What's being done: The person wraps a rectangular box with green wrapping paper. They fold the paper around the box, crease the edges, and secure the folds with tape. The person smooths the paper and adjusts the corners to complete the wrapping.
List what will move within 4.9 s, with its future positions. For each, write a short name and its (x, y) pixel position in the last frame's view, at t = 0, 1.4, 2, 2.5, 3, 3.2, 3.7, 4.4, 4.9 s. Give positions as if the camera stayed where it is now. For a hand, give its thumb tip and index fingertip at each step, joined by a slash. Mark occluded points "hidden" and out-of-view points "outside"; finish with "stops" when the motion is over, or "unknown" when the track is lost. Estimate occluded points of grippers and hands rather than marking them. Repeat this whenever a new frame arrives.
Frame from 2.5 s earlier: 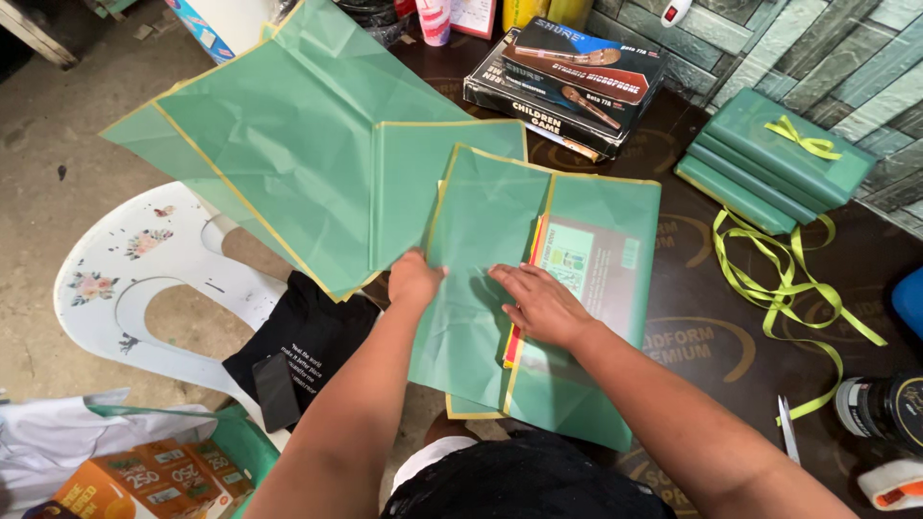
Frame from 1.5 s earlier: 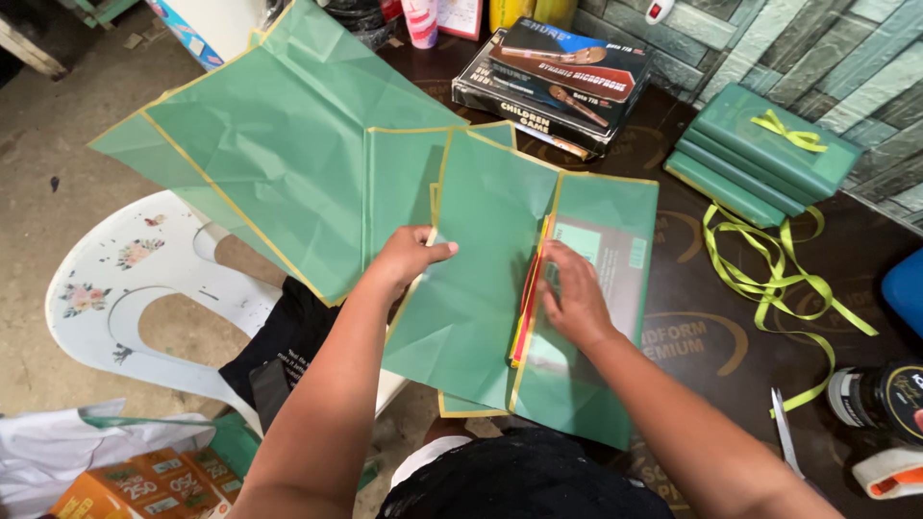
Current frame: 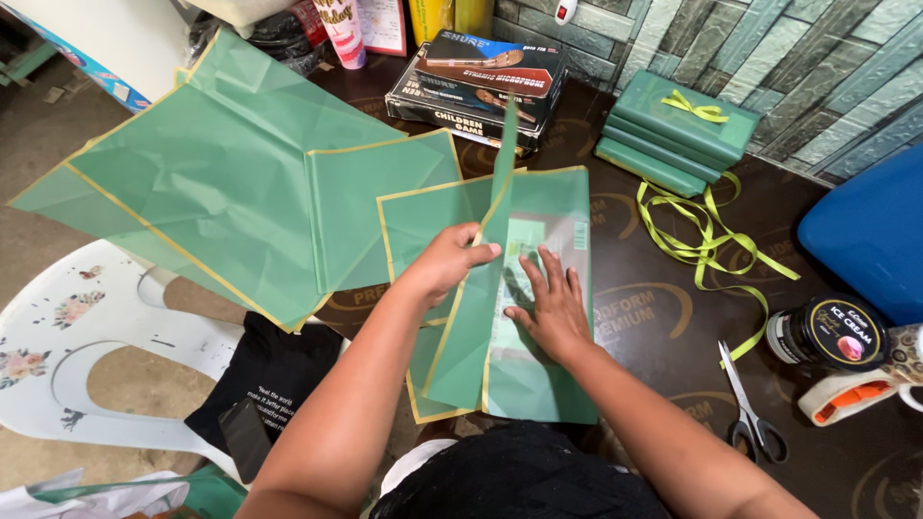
green wrapping paper sheet with gold border: (512, 296) (489, 286) (486, 291) (484, 288) (475, 287) (476, 286) (477, 285) (477, 286) (499, 283)
left hand: (498, 250)/(501, 247) (489, 321)/(479, 319) (496, 325)/(477, 324) (488, 329)/(475, 327) (485, 326)/(476, 323) (484, 311)/(477, 317) (402, 301)/(379, 280) (388, 296)/(373, 293) (477, 274)/(479, 272)
right hand: (507, 313)/(524, 259) (576, 354)/(614, 321) (571, 360)/(623, 321) (570, 357)/(615, 316) (493, 350)/(507, 296) (490, 348)/(501, 295) (478, 340)/(489, 290) (473, 341)/(487, 284) (486, 329)/(505, 277)

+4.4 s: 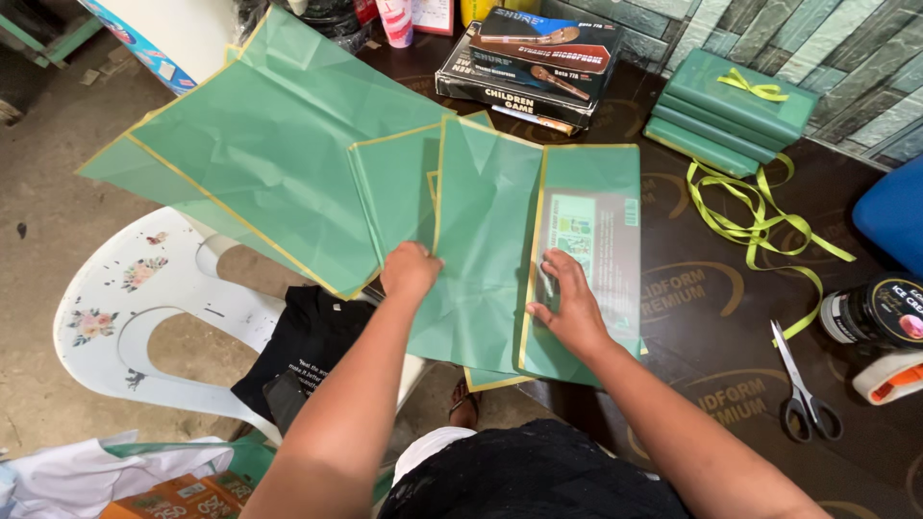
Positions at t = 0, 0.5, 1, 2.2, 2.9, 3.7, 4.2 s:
green wrapping paper sheet with gold border: (531, 257) (558, 252) (561, 253) (525, 255) (516, 254) (517, 252) (570, 259)
left hand: (441, 266)/(425, 263) (540, 240)/(538, 240) (520, 237)/(521, 236) (427, 260)/(414, 263) (424, 256)/(412, 263) (425, 246)/(412, 256) (545, 233)/(546, 228)
right hand: (529, 308)/(546, 253) (542, 297)/(562, 246) (543, 295)/(565, 244) (521, 287)/(500, 241) (535, 278)/(516, 228) (533, 275)/(534, 225) (571, 289)/(583, 236)

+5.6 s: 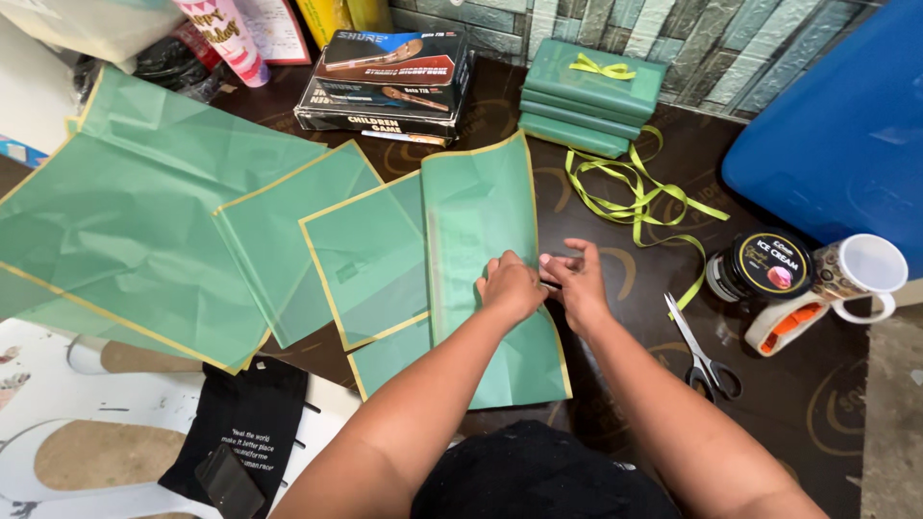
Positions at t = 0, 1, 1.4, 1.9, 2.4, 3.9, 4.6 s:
green wrapping paper sheet with gold border: (487, 259) (486, 272) (484, 273) (489, 274) (489, 276) (483, 286) (476, 279)
left hand: (544, 295)/(537, 292) (542, 286)/(535, 290) (542, 277)/(535, 290) (526, 273)/(536, 274) (518, 285)/(546, 275) (494, 286)/(531, 273) (491, 266)/(484, 212)
right hand: (545, 259)/(566, 241) (534, 291)/(538, 281) (534, 290)/(540, 278) (544, 293)/(555, 301) (546, 289)/(563, 286) (534, 294)/(573, 260) (511, 280)/(552, 242)

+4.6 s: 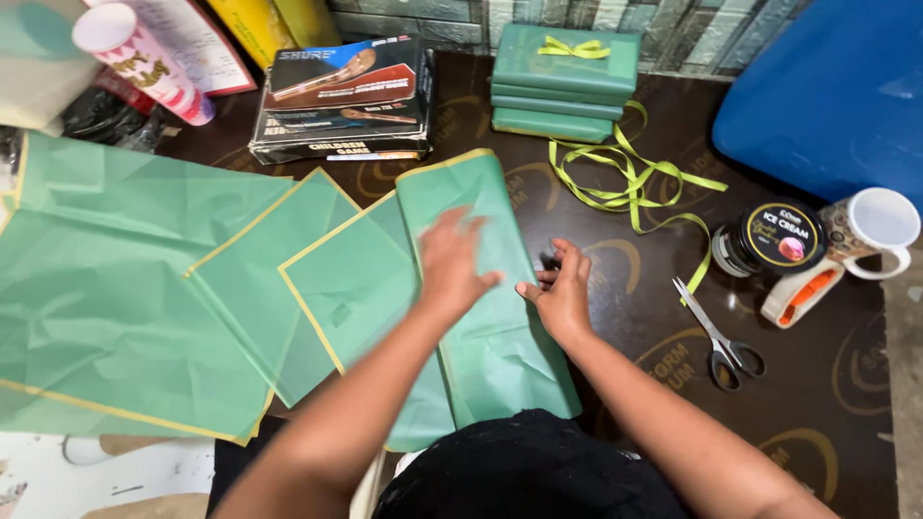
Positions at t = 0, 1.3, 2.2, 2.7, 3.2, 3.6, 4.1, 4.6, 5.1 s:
green wrapping paper sheet with gold border: (483, 296) (476, 270) (469, 249) (467, 245) (467, 246) (464, 243) stops
flat red rectangular box: hidden (472, 281) (458, 263) (462, 257) (460, 257) (460, 254) stops
left hand: (497, 281)/(479, 225) (444, 278)/(442, 254) (443, 270)/(428, 238) (446, 269)/(426, 236) (445, 271)/(428, 238) (443, 274)/(431, 240) stops
right hand: (520, 289)/(556, 242) (571, 245)/(590, 221) (582, 236)/(581, 228) (566, 249)/(566, 217) (561, 246)/(554, 235) (553, 244)/(551, 243) (545, 251)/(549, 245) (549, 244)/(549, 235) (546, 238)/(546, 239)

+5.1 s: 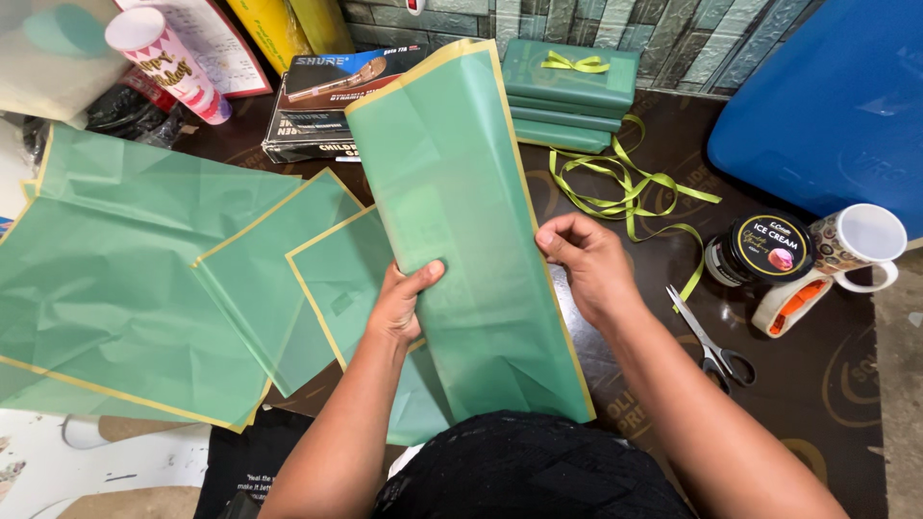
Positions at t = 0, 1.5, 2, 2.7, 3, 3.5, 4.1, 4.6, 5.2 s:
green wrapping paper sheet with gold border: (469, 235) (484, 268) (498, 285) (497, 275) (495, 278) (495, 277) (499, 281) (496, 283) (508, 313)
flat red rectangular box: (464, 248) (484, 260) (497, 278) hidden hidden hidden (498, 276) (495, 274) (509, 306)
left hand: (441, 266)/(439, 238) (467, 254)/(453, 237) (489, 269)/(475, 256) (484, 267)/(457, 229) (491, 252)/(496, 220) (511, 256)/(504, 219) (494, 330)/(491, 329) (467, 302)/(463, 272) (471, 306)/(462, 281)
right hand: (541, 236)/(541, 237) (543, 279)/(554, 249) (504, 318)/(515, 269) (503, 312)/(518, 263) (507, 257)/(518, 217) (517, 281)/(529, 237) (534, 373)/(529, 325) (525, 328)/(529, 294) (557, 319)/(564, 311)

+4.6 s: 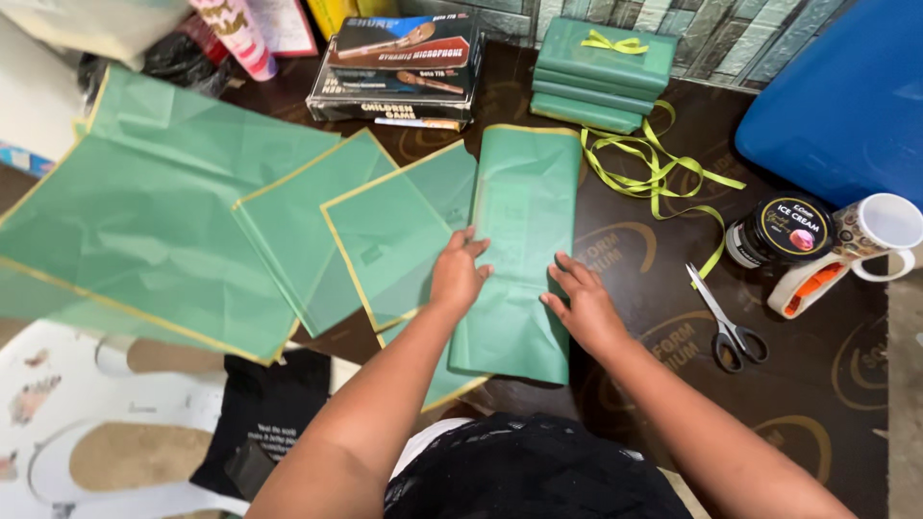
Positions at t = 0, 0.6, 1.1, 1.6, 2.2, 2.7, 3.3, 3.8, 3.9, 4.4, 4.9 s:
green wrapping paper sheet with gold border: (519, 254) (529, 284) (528, 275) (524, 267) (522, 272) (521, 272) (520, 271) (520, 274) stops
flat red rectangular box: (519, 245) (530, 277) (528, 275) (524, 267) (522, 272) (521, 272) (520, 271) (520, 274) stops
left hand: (489, 271)/(488, 241) (493, 274)/(487, 249) (500, 216)/(493, 199) (501, 200)/(498, 190) (517, 200)/(515, 188) (527, 201)/(530, 185) (511, 210)/(506, 202) (535, 204)/(532, 182) (533, 202)/(533, 181) (534, 185)/(514, 182) (532, 199)/(528, 191)
right hand: (544, 299)/(551, 267) (576, 294)/(584, 287) (584, 234)/(590, 217) (582, 217)/(581, 219) (572, 211)/(570, 210) (557, 208)/(561, 196) (570, 228)/(574, 219) (557, 207)/(564, 200) (556, 205)/(562, 199) (553, 199)/(562, 203) (553, 197)/(558, 202)

